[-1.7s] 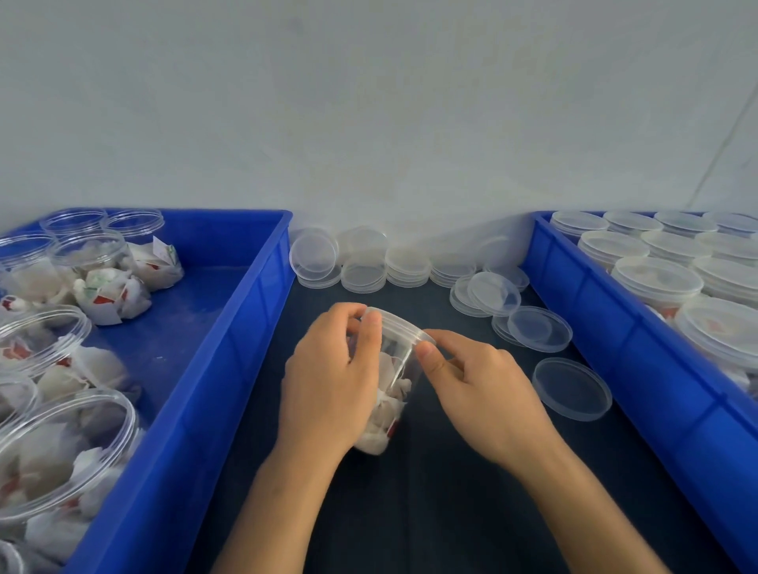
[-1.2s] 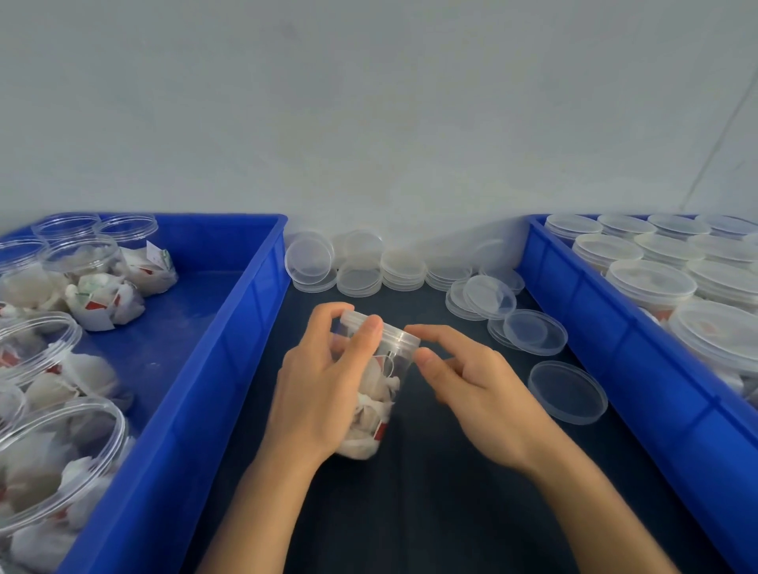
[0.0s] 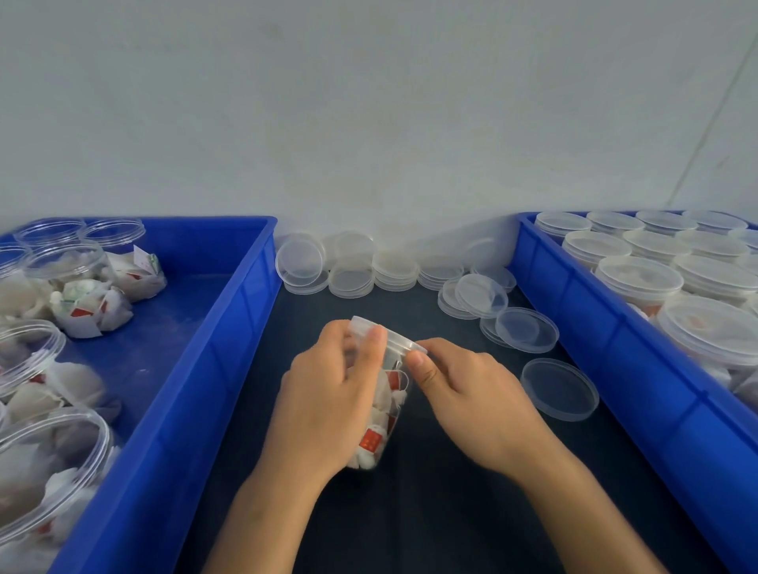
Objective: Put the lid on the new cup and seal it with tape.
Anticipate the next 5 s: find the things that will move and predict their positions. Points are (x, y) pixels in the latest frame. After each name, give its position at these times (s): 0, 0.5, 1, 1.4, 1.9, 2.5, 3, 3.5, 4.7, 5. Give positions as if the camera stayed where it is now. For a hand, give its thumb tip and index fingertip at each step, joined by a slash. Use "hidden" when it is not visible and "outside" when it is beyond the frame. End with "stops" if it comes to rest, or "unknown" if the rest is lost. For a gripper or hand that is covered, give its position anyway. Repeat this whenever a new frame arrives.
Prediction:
left hand: (384, 329)/(376, 337) (376, 332)/(363, 329) (376, 332)/(376, 332) (382, 336)/(370, 317) (402, 343)/(365, 323) (392, 345)/(376, 329) (377, 330)/(360, 316) (387, 337)/(358, 323) (379, 331)/(359, 335) (401, 338)/(366, 336)
right hand: (414, 350)/(404, 355) (424, 351)/(404, 326) (434, 345)/(412, 322) (430, 349)/(406, 340) (427, 347)/(408, 326) (431, 350)/(410, 343) (421, 346)/(442, 391) (432, 352)/(405, 341) (421, 352)/(430, 390) (417, 355)/(405, 383)

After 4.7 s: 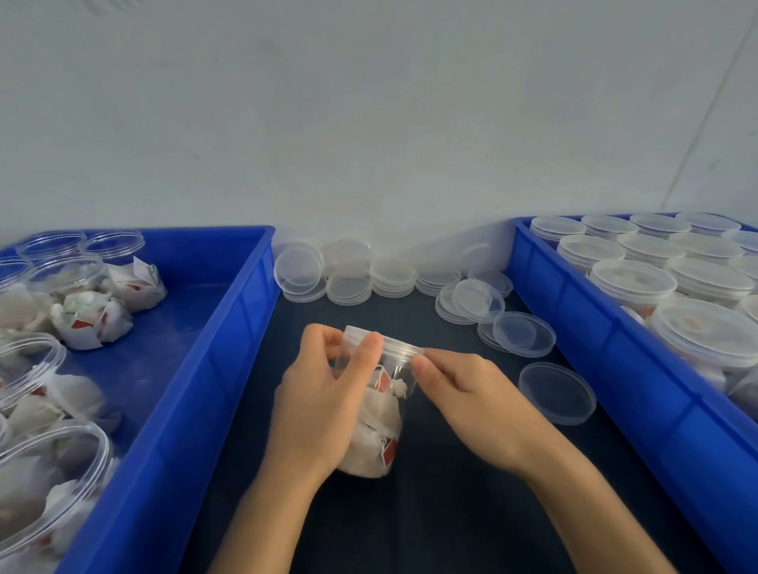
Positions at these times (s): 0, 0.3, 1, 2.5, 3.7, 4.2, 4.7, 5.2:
lidded clear cup of tea bags: (373, 402) (367, 406) (369, 416) (370, 414) (370, 409) (368, 417) (369, 406) (356, 409)
roll of clear tape: hidden hidden hidden hidden hidden hidden (421, 386) (419, 365)
left hand: (374, 339)/(355, 343) (396, 346)/(362, 344) (372, 342)/(377, 347) (361, 339)/(377, 354) (337, 330)/(363, 340) (354, 339)/(368, 328) (384, 353)/(361, 307) (349, 343)/(357, 333)
right hand: (417, 359)/(427, 396) (413, 362)/(401, 390) (410, 362)/(400, 377) (412, 366)/(400, 369) (416, 367)/(403, 360) (410, 366)/(403, 346) (427, 373)/(405, 357) (425, 362)/(401, 335)

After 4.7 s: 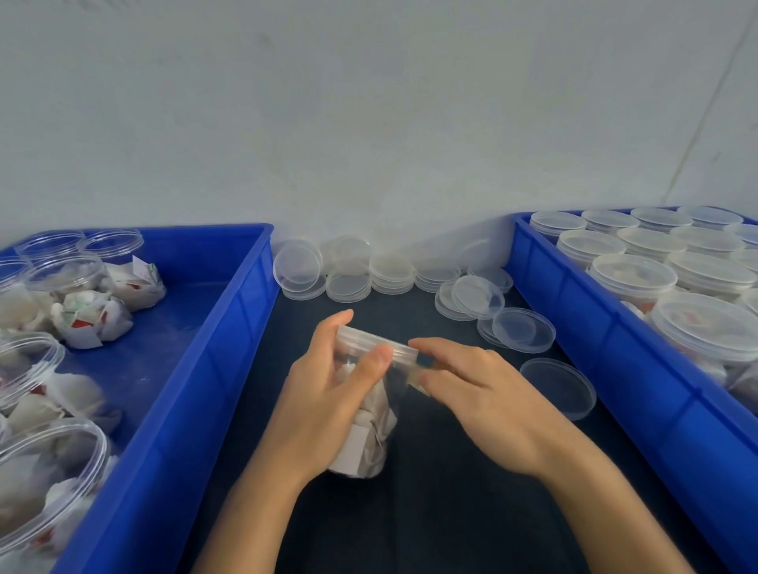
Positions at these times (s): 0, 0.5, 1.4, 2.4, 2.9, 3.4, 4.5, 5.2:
lidded clear cup of tea bags: (367, 402) (354, 406) (364, 408) (359, 408) (352, 407) (342, 404) (348, 405) (337, 416)
roll of clear tape: (419, 382) (417, 362) (434, 375) (436, 375) (436, 374) (439, 382) (436, 382) (422, 384)
left hand: (381, 349)/(359, 304) (347, 340)/(355, 330) (394, 355)/(352, 304) (372, 349)/(358, 321) (385, 361)/(355, 314) (387, 364)/(340, 315) (390, 370)/(348, 318) (327, 356)/(347, 363)
right hand: (425, 369)/(403, 353) (423, 358)/(399, 332) (408, 358)/(397, 352) (398, 357)/(447, 399) (398, 360)/(433, 391) (405, 360)/(433, 394) (396, 363)/(437, 398) (415, 355)/(437, 397)

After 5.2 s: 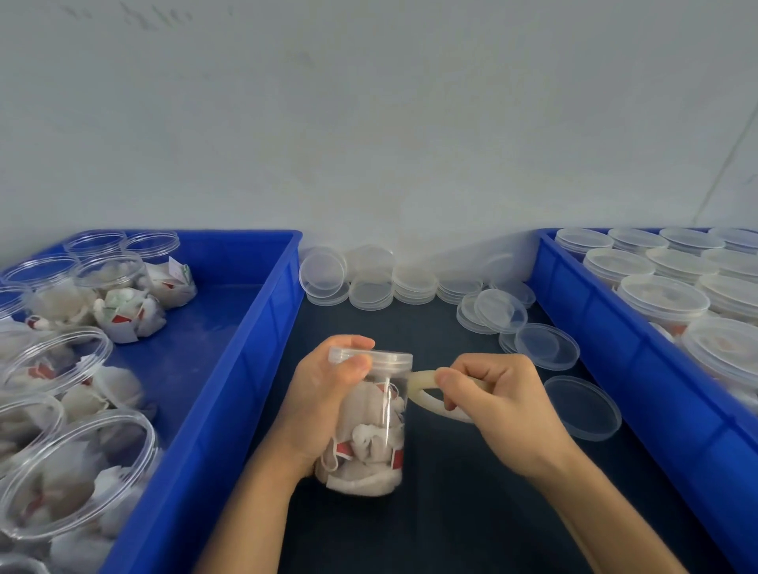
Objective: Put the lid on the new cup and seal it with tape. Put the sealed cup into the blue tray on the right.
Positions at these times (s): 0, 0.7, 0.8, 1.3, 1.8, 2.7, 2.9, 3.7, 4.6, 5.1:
lidded clear cup of tea bags: (366, 423) (371, 420) (373, 419) (381, 421) (381, 418) outside outside outside hidden hidden
roll of clear tape: (448, 395) (442, 397) (444, 397) (447, 397) (449, 402) (452, 412) stops
left hand: (359, 363)/(375, 370) (381, 363)/(372, 346) (382, 363)/(374, 344) (399, 369)/(377, 349) (400, 363)/(383, 341) outside outside outside (353, 406)/(358, 404) unknown
right hand: (444, 367)/(464, 410) (420, 399)/(455, 422) (419, 407)/(456, 430) (417, 410)/(438, 431) (394, 358)/(376, 335) outside outside outside (332, 400)/(326, 402) (69, 362)/(33, 357)

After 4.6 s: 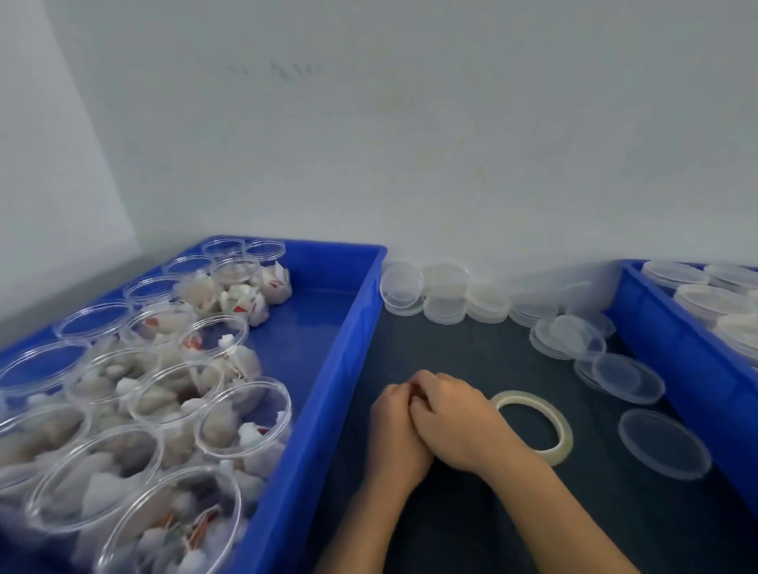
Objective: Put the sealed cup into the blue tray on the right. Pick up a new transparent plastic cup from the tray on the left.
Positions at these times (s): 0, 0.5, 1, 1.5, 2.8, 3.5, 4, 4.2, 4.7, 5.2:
clear plastic cup of tea bags: (224, 354) (224, 354) (224, 357) (282, 247) (429, 357) (423, 355) (423, 355) (422, 354) (427, 353) (447, 364)
translucent round plastic lid: (445, 305) (445, 305) (445, 305) hidden (442, 304) (443, 304) (448, 304) (451, 303) (455, 279) (464, 345)
right hand: (416, 398)/(408, 399) (246, 336)/(222, 329) (244, 337)/(234, 327) (346, 243)/(319, 238) (445, 326)/(438, 305) (446, 318)/(441, 312) (438, 315)/(441, 294) (430, 323)/(441, 290) (444, 294)/(451, 252) (458, 372)/(445, 315)

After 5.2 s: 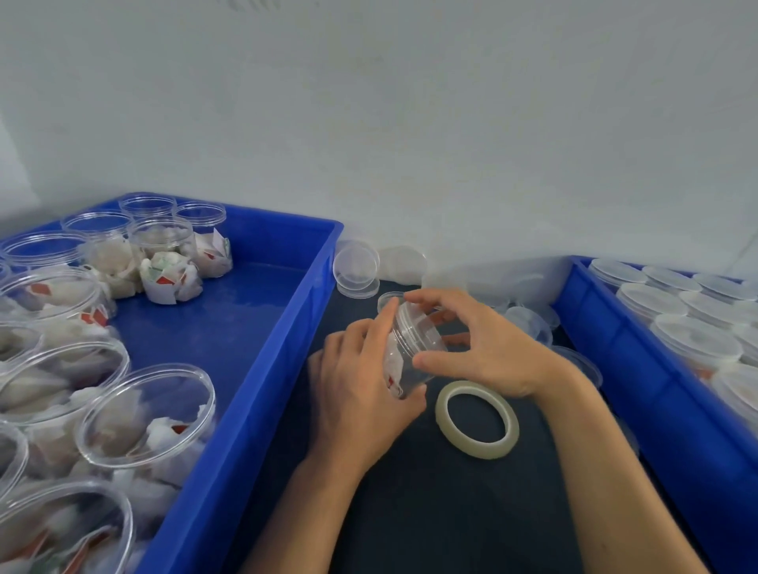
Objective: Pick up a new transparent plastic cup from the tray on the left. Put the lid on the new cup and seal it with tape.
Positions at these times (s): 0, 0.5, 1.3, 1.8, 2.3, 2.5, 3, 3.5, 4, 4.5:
roll of clear tape: (476, 419) (476, 419) (476, 419) (476, 419) (476, 419) (476, 419) (476, 419) (476, 419) (478, 405) (477, 357)
clear plastic cup of tea bags: (400, 353) (402, 358) (420, 362) (420, 363) (418, 361) (413, 359) (410, 356) (395, 348) (394, 348) (402, 348)
translucent round plastic lid: (420, 333) (425, 341) (445, 345) (444, 345) (440, 341) (436, 338) (428, 335) (399, 321) (397, 322) (407, 319)
left hand: (426, 392)/(389, 302) (441, 391)/(390, 315) (455, 399)/(409, 315) (454, 403)/(412, 316) (452, 400)/(406, 312) (444, 397)/(401, 313) (439, 392)/(397, 318) (432, 372)/(366, 326) (429, 371)/(356, 314) (417, 340)/(391, 309)
right hand: (414, 362)/(403, 300) (433, 377)/(400, 307) (428, 307)/(429, 331) (421, 330)/(418, 307) (440, 384)/(405, 306) (424, 373)/(400, 303) (410, 354)/(400, 299) (468, 339)/(458, 338) (471, 371)/(465, 366) (462, 315)/(455, 320)

